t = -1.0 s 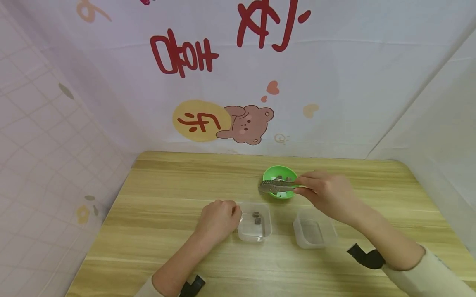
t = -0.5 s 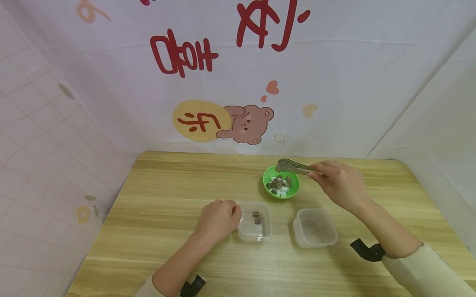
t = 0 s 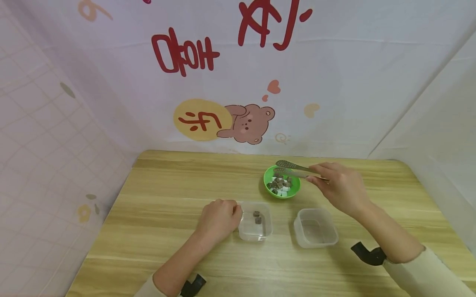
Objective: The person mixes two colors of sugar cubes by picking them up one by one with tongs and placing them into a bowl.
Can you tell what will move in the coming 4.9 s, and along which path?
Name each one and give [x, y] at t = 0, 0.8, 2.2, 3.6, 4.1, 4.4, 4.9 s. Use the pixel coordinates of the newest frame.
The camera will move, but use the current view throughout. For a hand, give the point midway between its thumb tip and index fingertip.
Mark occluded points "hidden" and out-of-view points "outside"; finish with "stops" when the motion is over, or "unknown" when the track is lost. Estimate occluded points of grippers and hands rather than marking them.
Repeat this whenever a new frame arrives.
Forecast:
metal tongs: [301, 172] [281, 195] [267, 217] [299, 175] [300, 177] [294, 183] [284, 199]
right hand: [310, 175] [288, 198] [283, 217] [305, 179] [308, 181] [302, 186] [290, 199]

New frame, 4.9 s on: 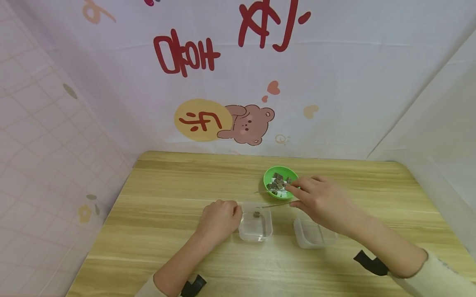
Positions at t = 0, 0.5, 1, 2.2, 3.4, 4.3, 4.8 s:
metal tongs: [283, 198] [270, 209] [258, 218] [269, 210] [301, 176] [335, 179] hidden
brown sugar cube: [257, 214] [257, 214] hidden [252, 218] [276, 174] hidden hidden
right hand: [290, 198] [285, 203] [278, 215] [277, 207] [307, 179] [343, 185] unknown

